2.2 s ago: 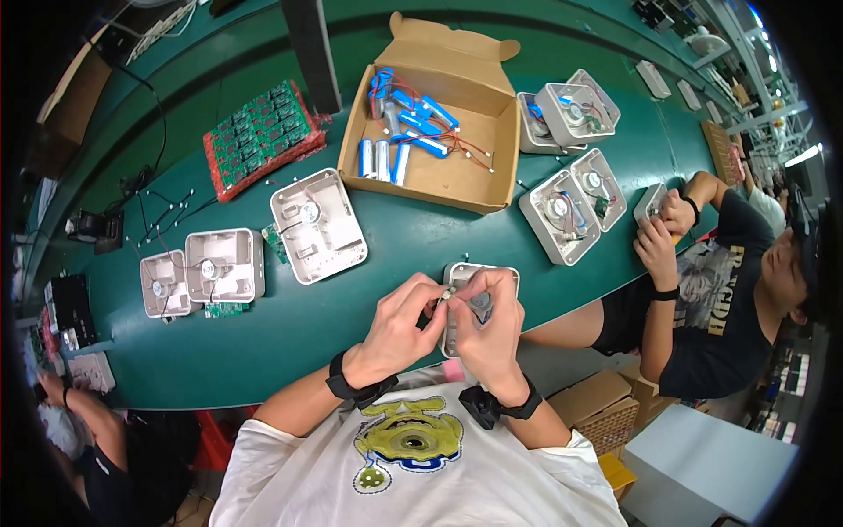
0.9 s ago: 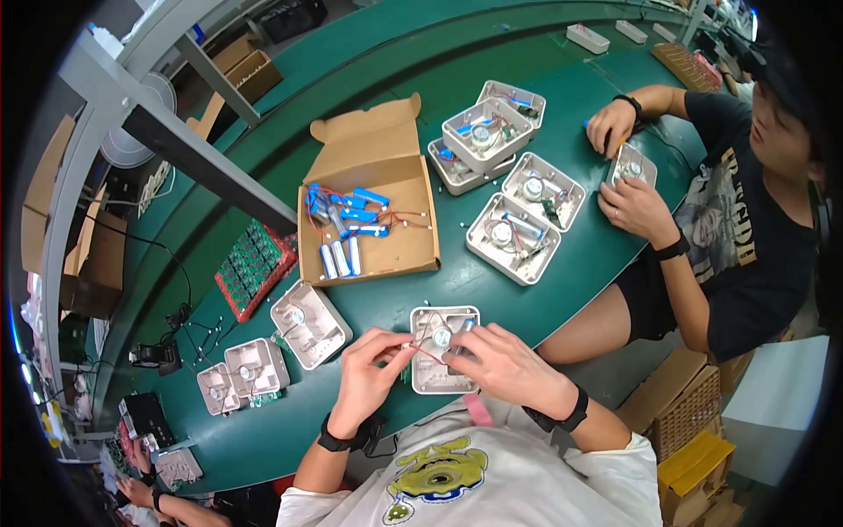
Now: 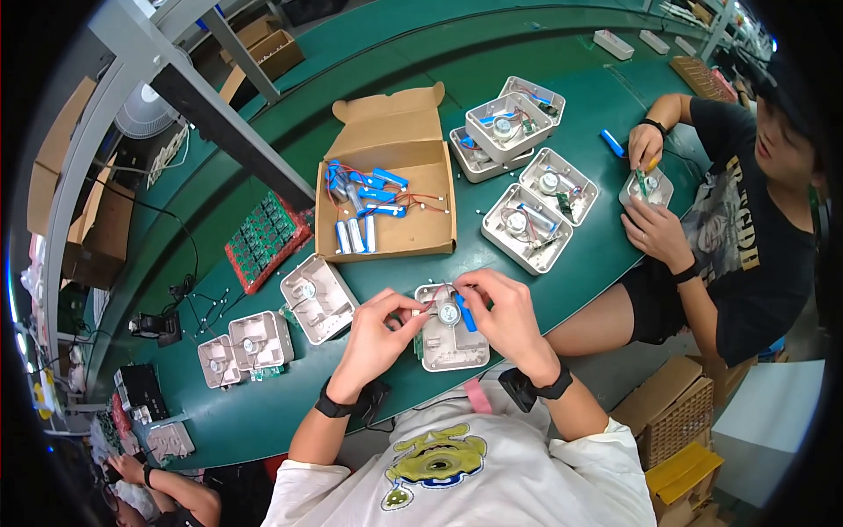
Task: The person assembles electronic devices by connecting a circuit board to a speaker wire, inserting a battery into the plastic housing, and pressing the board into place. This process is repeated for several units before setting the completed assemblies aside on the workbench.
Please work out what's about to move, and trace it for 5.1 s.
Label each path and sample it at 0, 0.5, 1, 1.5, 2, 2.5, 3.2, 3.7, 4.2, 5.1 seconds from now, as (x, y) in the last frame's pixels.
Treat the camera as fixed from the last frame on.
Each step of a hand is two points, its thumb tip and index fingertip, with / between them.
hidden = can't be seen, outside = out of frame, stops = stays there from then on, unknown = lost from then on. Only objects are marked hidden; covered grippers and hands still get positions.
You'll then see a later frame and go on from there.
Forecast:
blue battery with wire lead: (465, 312) (463, 309) (463, 309) (467, 308) (457, 300) (466, 302) (478, 306) (477, 305) (477, 307) (481, 297)
small green circuit board: (419, 332) (449, 349) (426, 329) hidden hidden hidden hidden hidden hidden hidden
left hand: (424, 319)/(422, 309) (433, 334)/(427, 335) (439, 329)/(436, 316) (464, 347)/(469, 336) (470, 343)/(477, 325) (475, 338)/(485, 322) (471, 331)/(483, 321) (470, 329)/(485, 319) (470, 331)/(481, 322) (469, 333)/(482, 313)
right hand: (466, 295)/(462, 283) (446, 379)/(477, 309) (477, 372)/(490, 314) (486, 356)/(487, 315) (474, 368)/(494, 305) (477, 362)/(506, 290) (479, 359)/(503, 292) unknown

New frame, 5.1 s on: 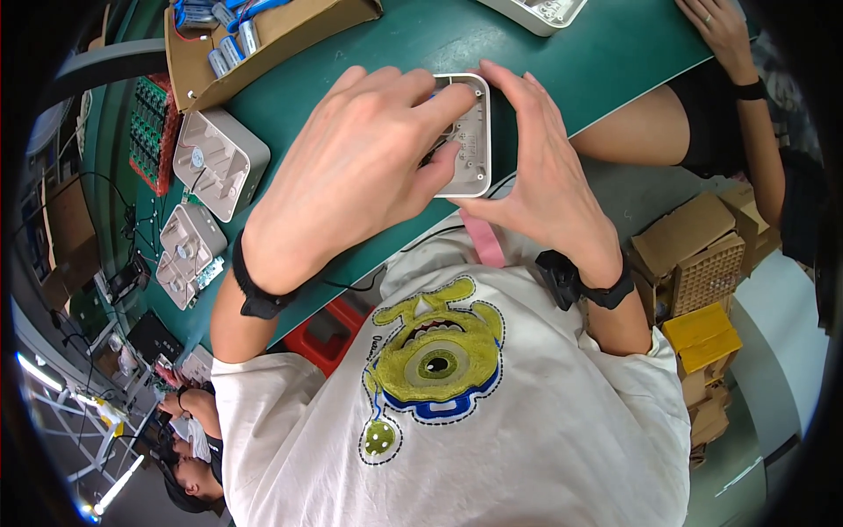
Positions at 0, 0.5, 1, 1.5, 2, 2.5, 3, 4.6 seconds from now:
white plastic housing with speaker: (416, 136) (441, 102) (475, 32) outside stops
white plastic housing with speaker: (220, 163) (220, 163) (220, 163) (220, 163) (248, 159) (378, 141) (435, 146) (435, 146)
white plastic housing with speaker: (192, 237) (192, 237) (192, 237) (192, 237) (235, 215) (278, 184) (256, 190) (256, 190)
white plastic housing with speaker: (178, 277) (178, 277) (178, 277) (178, 277) (192, 265) (197, 212) (185, 198) (188, 197)
blue battery with wire lead: (449, 82) (452, 72) (493, 14) outside stops
small green circuit board: hidden (460, 127) (491, 54) outside stops
small green circuit board: hidden (188, 213) (188, 213) (188, 213) (188, 213) (297, 175) (339, 170) (380, 136)
left hand: (435, 148)/(454, 111) (311, 217)/(299, 200) (333, 221)/(330, 211) (210, 281)/(200, 281) (219, 260)/(217, 262) (234, 211)/(229, 213) (227, 196)/(210, 197) (383, 143)/(377, 124)
right hand: (463, 192)/(484, 68) (479, 168)/(521, 56) (502, 103)/(573, 15) (545, 23)/outside (305, 211)/(273, 199) (409, 201)/(398, 184) (389, 78)/(373, 55) (438, 77)/(439, 76)

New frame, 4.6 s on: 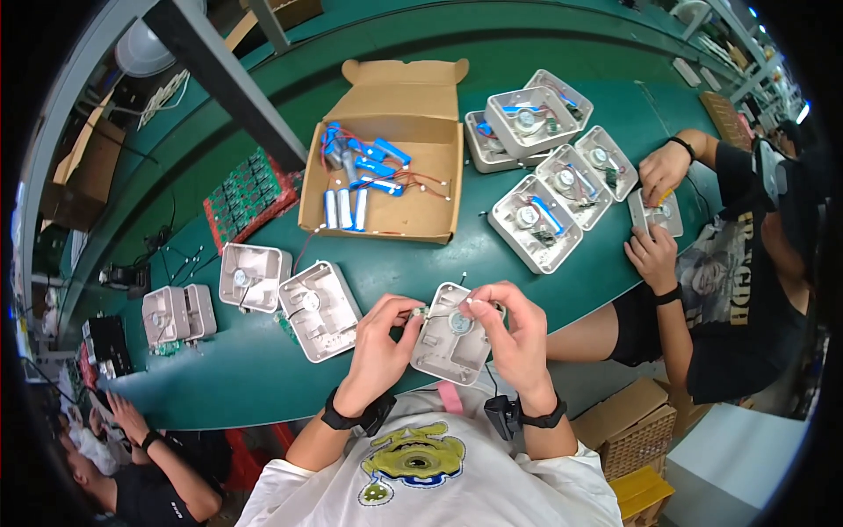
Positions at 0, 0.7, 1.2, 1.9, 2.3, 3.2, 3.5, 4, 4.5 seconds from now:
blue battery with wire lead: hidden hidden hidden hidden hidden (386, 189) (383, 190) (444, 298) (488, 325)
left hand: (416, 321)/(417, 308) (411, 319)/(411, 307) (412, 317)/(412, 305) (420, 323)/(419, 310) (420, 325)/(421, 315) (429, 308)/(426, 298) (436, 316)/(432, 304) (432, 318)/(436, 303) (431, 322)/(439, 305)
right hand: (473, 303)/(472, 301) (499, 290)/(502, 287) (484, 299)/(484, 298) (443, 320)/(444, 319) (443, 318)/(443, 318) (422, 192)/(414, 184) (402, 181)/(396, 173) (487, 265)/(468, 256) (515, 310)/(500, 301)

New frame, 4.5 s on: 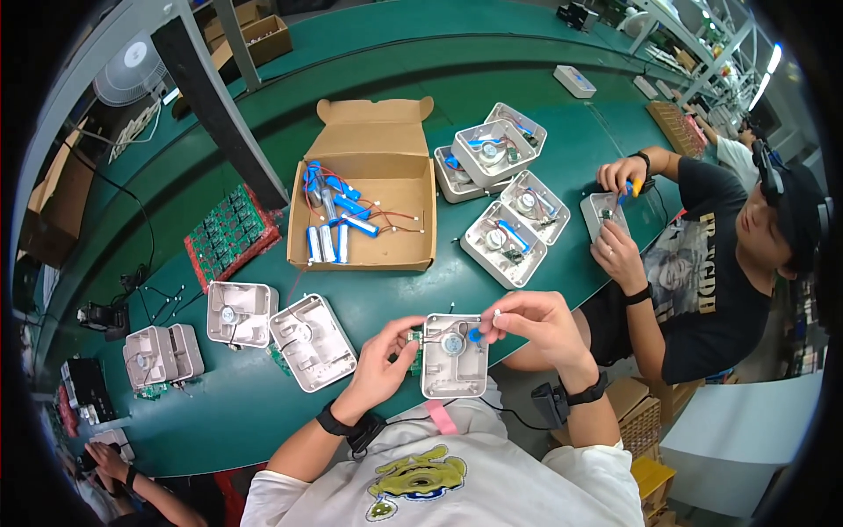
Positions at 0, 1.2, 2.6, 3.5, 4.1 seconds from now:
white plastic housing with speaker: (454, 356) (454, 356) (454, 356) (464, 291) (496, 259)
white plastic housing with speaker: (314, 343) (314, 343) (314, 343) (317, 340) (346, 346)
blue battery with wire lead: (474, 336) (470, 327) (474, 349) (473, 274) (501, 243)
small green circuit board: (415, 347) (417, 342) (430, 342) (482, 305) (513, 280)
small green circuit board: (279, 358) (279, 358) (279, 358) (297, 356) (307, 354)
left hand: (416, 343)/(422, 327) (420, 345)/(421, 330) (421, 346)/(420, 333) (367, 376)/(364, 360) (325, 367)/(312, 361)
right hand: (498, 320)/(483, 313) (435, 346)/(438, 341) (479, 378)/(482, 338) (469, 332)/(474, 311) (432, 328)/(430, 316)

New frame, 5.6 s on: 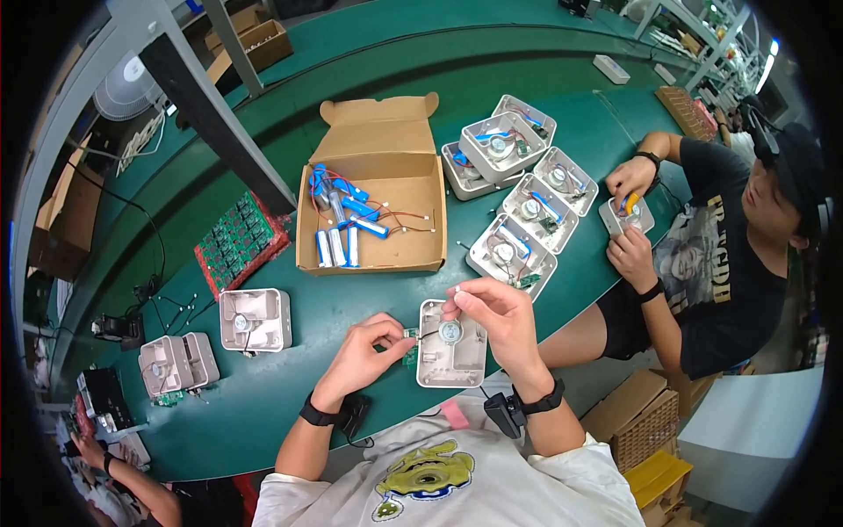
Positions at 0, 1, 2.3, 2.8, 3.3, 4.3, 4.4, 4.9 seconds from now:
left hand: (412, 344)/(402, 344) (411, 348)/(404, 340) (409, 346)/(411, 331) stops
right hand: (458, 298)/(451, 292) (459, 314)/(450, 314) (496, 293)/(491, 288) (480, 306)/(473, 303) (433, 339)/(435, 336) stops

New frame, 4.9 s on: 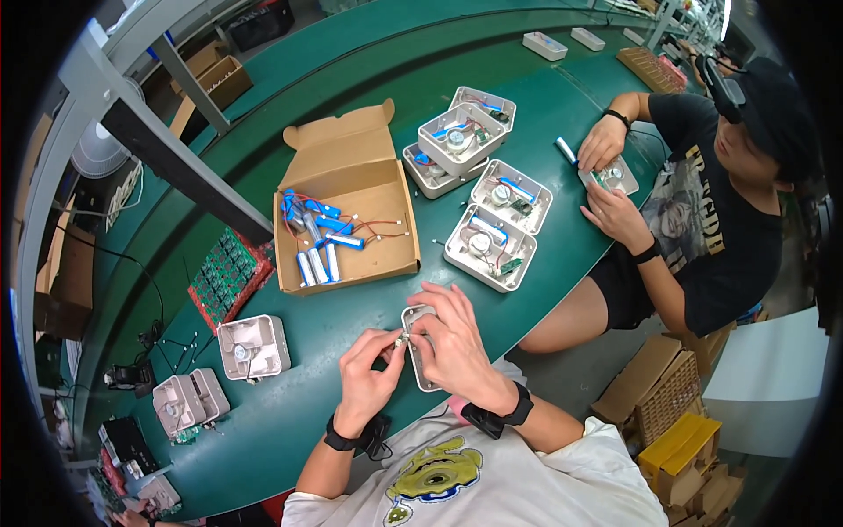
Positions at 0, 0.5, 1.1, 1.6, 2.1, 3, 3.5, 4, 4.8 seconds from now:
blue battery with wire lead: (344, 240) (344, 240) (344, 240) (344, 240) (344, 240) (340, 241) (396, 248) (459, 325) (446, 327)
right hand: (419, 338)/(419, 334) (419, 339)/(418, 338) (418, 340)/(418, 339) (419, 338)/(416, 336) (417, 338)/(415, 333) (370, 230)/(368, 224) (380, 213)/(380, 201) (444, 282)/(437, 263) (420, 314)/(416, 307)

